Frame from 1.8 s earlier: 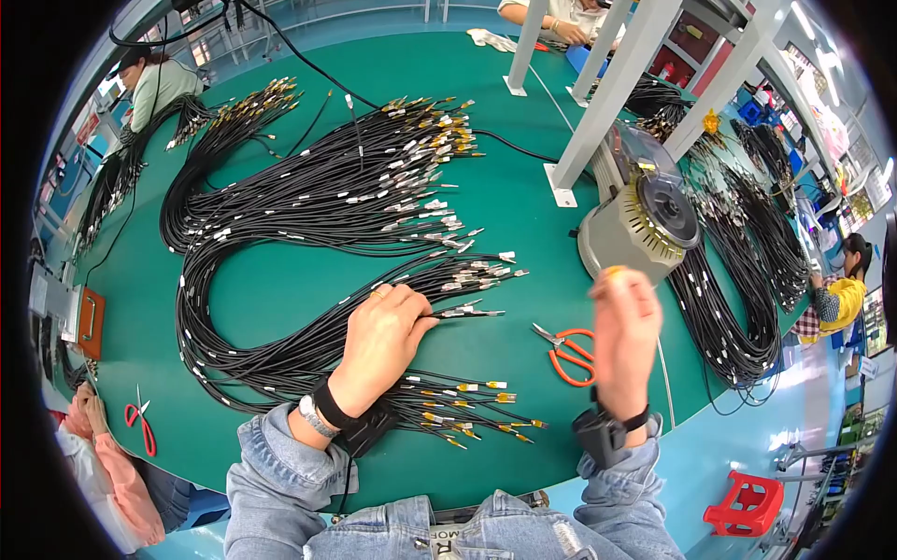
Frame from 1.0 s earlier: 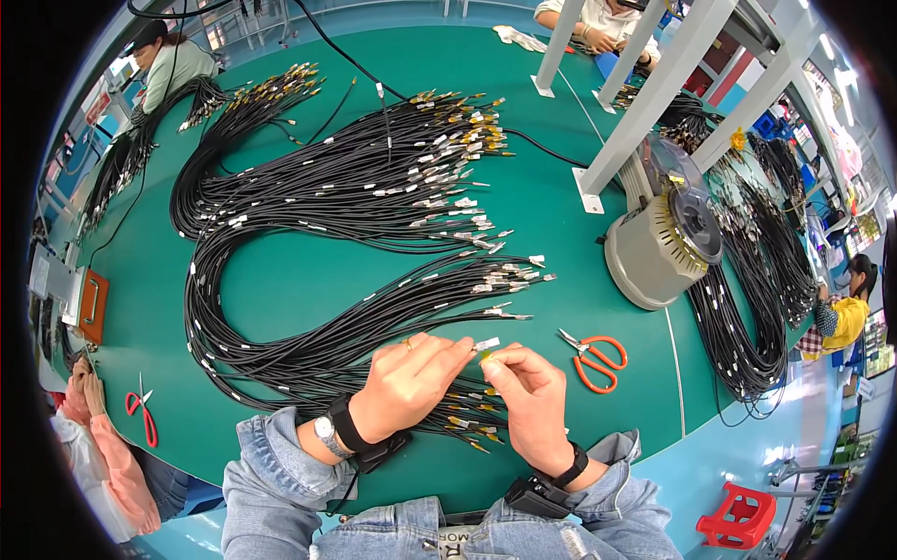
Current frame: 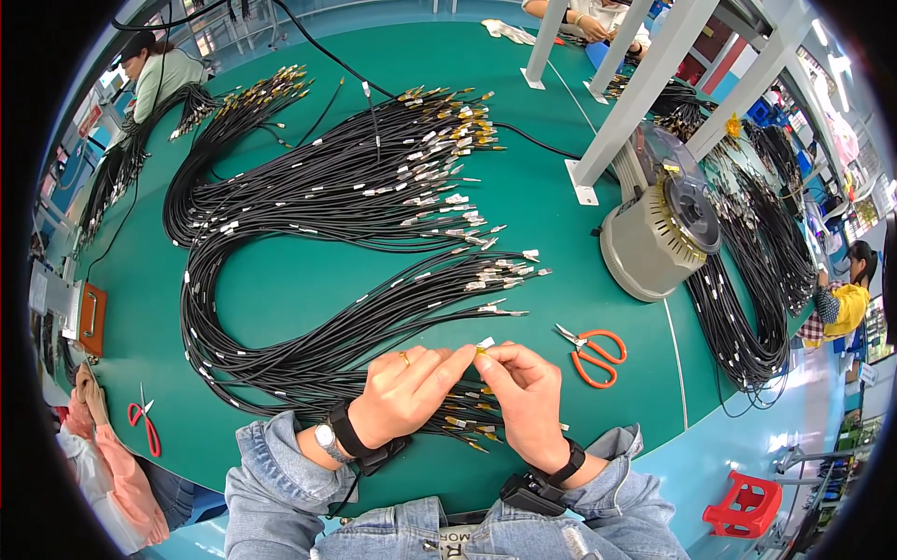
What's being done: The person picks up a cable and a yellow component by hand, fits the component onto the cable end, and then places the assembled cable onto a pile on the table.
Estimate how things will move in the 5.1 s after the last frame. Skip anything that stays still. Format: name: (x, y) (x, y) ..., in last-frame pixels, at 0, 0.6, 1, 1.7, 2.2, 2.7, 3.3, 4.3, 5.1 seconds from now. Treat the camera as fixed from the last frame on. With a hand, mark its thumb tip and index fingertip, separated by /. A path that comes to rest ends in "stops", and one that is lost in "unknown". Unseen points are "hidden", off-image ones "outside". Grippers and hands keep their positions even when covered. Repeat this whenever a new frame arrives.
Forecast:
black cable: (474, 350) (475, 350) (473, 349) (468, 345) (453, 344) (463, 350) (463, 352) (465, 357) (452, 359)
yellow tape piece: (481, 351) (480, 350) (479, 351) (475, 349) (472, 343) (473, 349) (473, 349) (471, 356) (461, 358)
left hand: (443, 367)/(466, 344) (446, 364)/(467, 349) (445, 362)/(466, 343) (446, 356)/(461, 339) (458, 351)/(454, 340) (458, 354)/(454, 354) (456, 356)/(450, 359) (462, 355)/(462, 378) (456, 362)/(452, 379)
right hand: (479, 363)/(478, 360) (478, 362)/(476, 363) (477, 363)/(474, 360) (484, 362)/(477, 361) (479, 363)/(478, 363) (477, 362)/(475, 364) (476, 363)/(473, 362) (476, 362)/(471, 354) (510, 345)/(508, 332)

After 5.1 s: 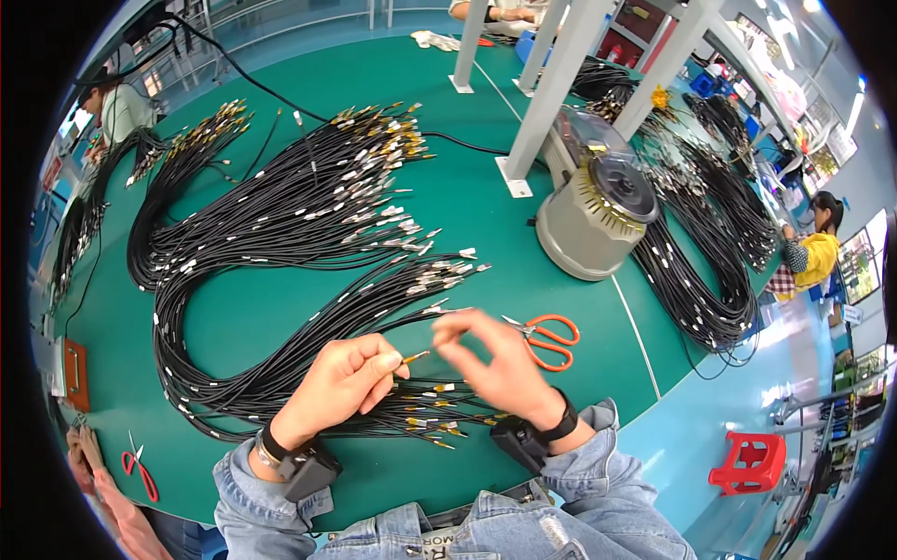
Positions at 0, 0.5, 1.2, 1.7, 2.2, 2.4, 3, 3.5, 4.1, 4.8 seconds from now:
black cable: (401, 363) (415, 378) hidden hidden hidden hidden hidden hidden hidden hidden
black cable: hidden hidden (419, 324) (444, 336) (446, 341) (447, 342) (455, 342) (451, 343) (435, 344) (440, 344)
yellow tape piece: (409, 360) (430, 375) hidden hidden hidden hidden hidden hidden hidden hidden
yellow tape piece: hidden hidden (516, 291) (462, 344) (457, 339) (457, 340) (457, 342) (456, 343) (453, 339) (451, 338)
left hand: (403, 364)/(403, 381) (387, 343)/(384, 332) (410, 335)/(404, 328) (434, 343)/(432, 338) (433, 348)/(431, 346) (433, 349)/(431, 347) (428, 363)/(449, 339) (429, 353)/(447, 332) (439, 350)/(438, 338) (439, 353)/(433, 349)
right hand: (453, 341)/(449, 328) (648, 226)/(640, 232) (525, 298)/(521, 309) (465, 352)/(463, 350) (463, 350)/(458, 347) (462, 350)/(458, 347) (461, 348)/(458, 350) (461, 354)/(458, 350) (460, 350)/(455, 345) (461, 348)/(452, 344)

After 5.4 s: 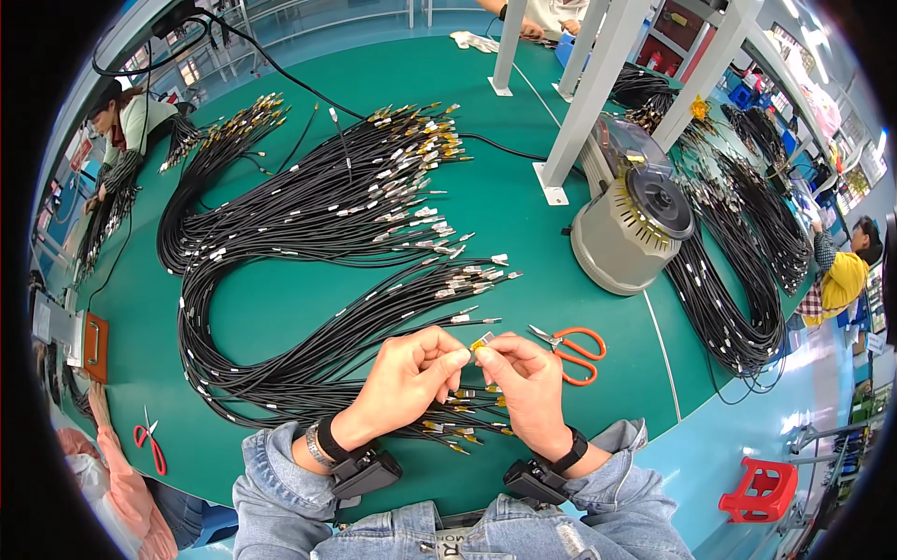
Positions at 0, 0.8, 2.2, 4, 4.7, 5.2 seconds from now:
black cable: (468, 350) (464, 357) (467, 375) hidden hidden hidden
black cable: hidden hidden (462, 323) (447, 346) stops
yellow tape piece: (478, 344) (476, 351) (489, 374) hidden hidden hidden
yellow tape piece: hidden hidden (659, 240) (462, 339) (462, 340) hidden
left hand: (463, 355)/(463, 364) (458, 346)/(461, 376) (430, 333)/(432, 320) (442, 349)/(434, 346) (443, 350)/(434, 347) (433, 360)/(458, 340)
right hand: (480, 356)/(478, 349) (482, 356)/(471, 352) (671, 239)/(666, 249) (465, 350)/(462, 350) stops

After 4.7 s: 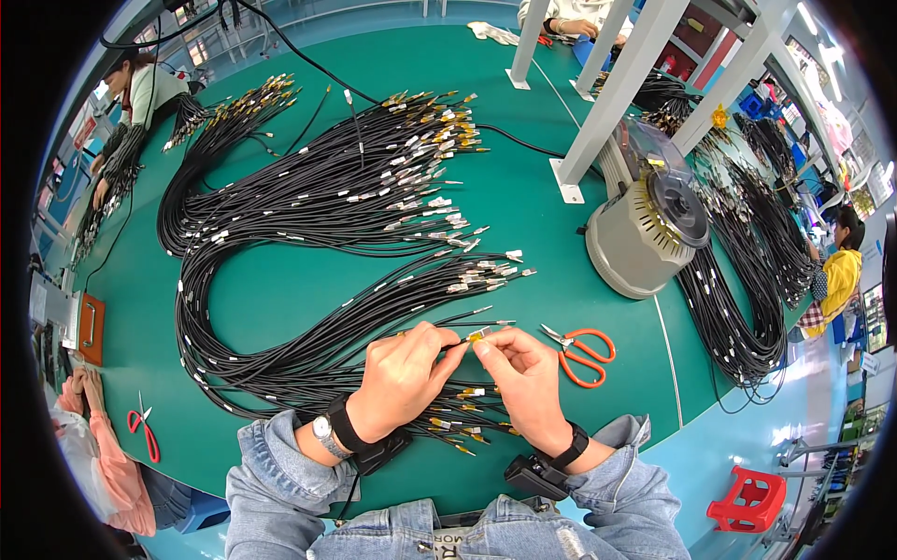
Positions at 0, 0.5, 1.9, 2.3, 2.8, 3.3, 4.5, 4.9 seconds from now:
black cable: (460, 342) (457, 343) (451, 338) (462, 340) (464, 342) (466, 347) (461, 351) (457, 361)
yellow tape piece: (475, 337) hidden (473, 337) (475, 340) (475, 341) (476, 342) (474, 351) (476, 361)
left hand: (454, 346)/(447, 344) (444, 357)/(472, 338) (456, 345)/(452, 335) (455, 347)/(452, 342) (458, 349)/(454, 344) (460, 351)/(458, 361) (455, 350)/(454, 341) (440, 332)/(443, 318)
right hand: (479, 348)/(476, 348) (479, 346)/(477, 348) (475, 351)/(473, 346) (478, 350)/(475, 344) (479, 350)/(474, 349) (478, 351)/(474, 347) (586, 285)/(576, 277) (687, 246)/(674, 254)

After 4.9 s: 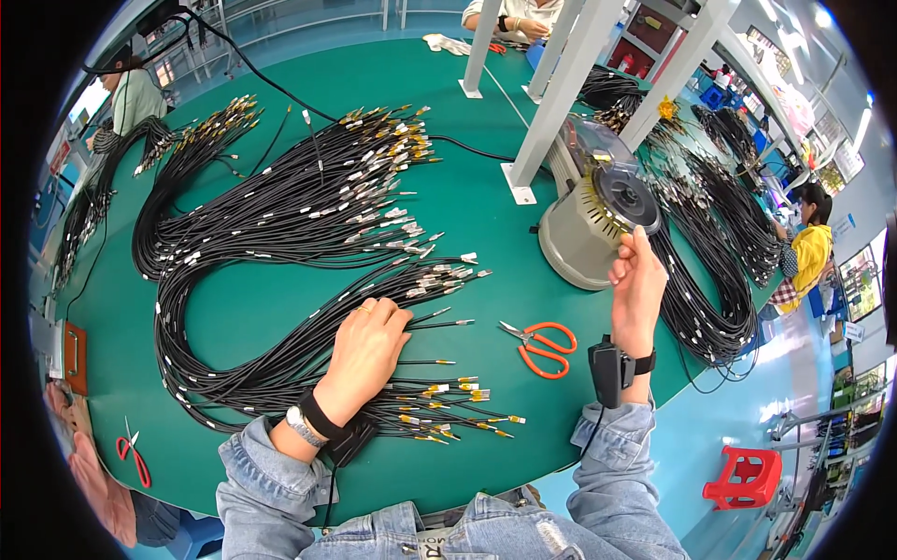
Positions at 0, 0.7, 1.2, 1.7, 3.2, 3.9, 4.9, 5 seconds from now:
black cable: (437, 325) (430, 329) (438, 343) (442, 349) stops
yellow tape piece: (626, 234) (593, 247) (458, 354) (451, 347) (453, 349) stops
left hand: (405, 336)/(406, 322) (424, 338)/(417, 330) (427, 352)/(425, 347) (423, 358)/(428, 352) (419, 362)/(440, 341) (422, 357)/(439, 334) (419, 366)/(439, 346) (419, 366)/(439, 347)
right hand: (638, 234)/(626, 243) (592, 257)/(586, 262) (455, 361)/(453, 360) stops

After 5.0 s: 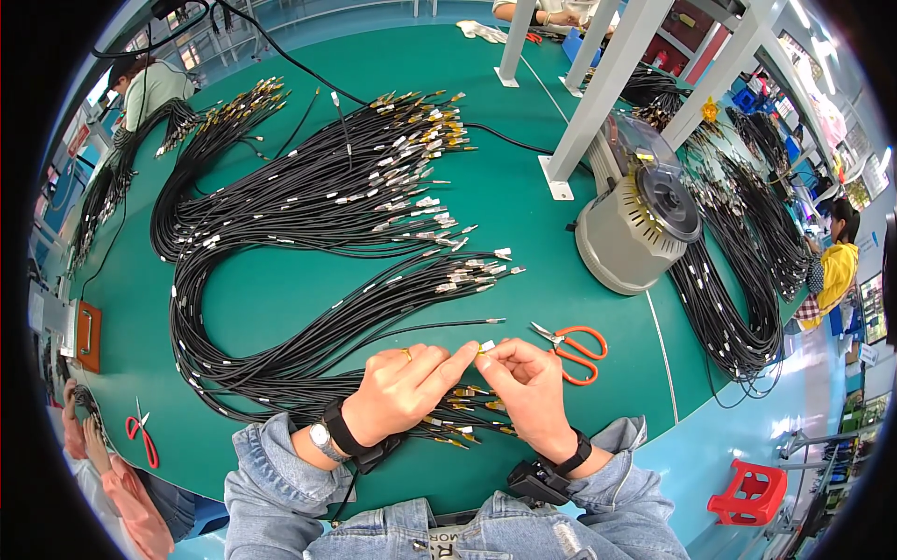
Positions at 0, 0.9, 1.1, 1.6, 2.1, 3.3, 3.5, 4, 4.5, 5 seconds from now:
black cable: (474, 351) (462, 355) (457, 349) (465, 351) (462, 354) (457, 371) (456, 376) (471, 371) stops
black cable: (468, 322) (468, 322) (468, 322) (468, 322) (468, 322) (468, 322) (468, 322) (468, 322) (468, 322) (485, 337)
yellow tape piece: (481, 353) (473, 352) (473, 346) (475, 350) (473, 350) (467, 367) (468, 373) (492, 367) stops
yellow tape piece: hidden hidden hidden hidden hidden hidden hidden hidden (685, 226) (522, 335)
left hand: (444, 365)/(468, 347) (462, 366)/(467, 352) (459, 357)/(461, 345) (455, 354)/(448, 354) (457, 348)/(457, 363) (458, 359)/(448, 395) (454, 364)/(443, 400) (456, 354)/(454, 338) (448, 330)/(445, 322) (483, 350)/(481, 340)
right hand: (480, 362)/(478, 364) (476, 365)/(473, 361) (476, 363)/(473, 359) (476, 361)/(475, 357) (478, 356)/(474, 356) (472, 369)/(466, 365) (473, 372)/(468, 366) (673, 250)/(659, 250) (678, 235)/(667, 242) (527, 344)/(520, 350)

